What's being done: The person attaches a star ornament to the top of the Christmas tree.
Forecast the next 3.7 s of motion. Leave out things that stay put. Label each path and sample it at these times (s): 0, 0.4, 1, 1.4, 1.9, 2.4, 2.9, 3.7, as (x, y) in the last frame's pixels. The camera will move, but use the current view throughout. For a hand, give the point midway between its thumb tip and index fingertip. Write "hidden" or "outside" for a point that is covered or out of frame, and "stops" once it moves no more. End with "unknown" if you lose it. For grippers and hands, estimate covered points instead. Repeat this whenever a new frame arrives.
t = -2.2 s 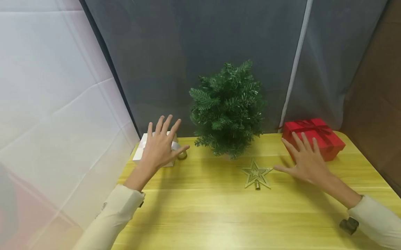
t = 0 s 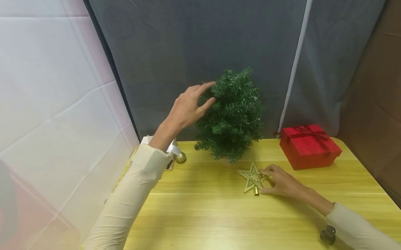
gold star tree topper: (254, 178) (255, 177) (263, 176) (273, 166) (287, 140) (290, 115) (291, 86) (269, 59)
right hand: (250, 180) (251, 179) (261, 171) (273, 162) (285, 138) (291, 112) (292, 84) (271, 55)

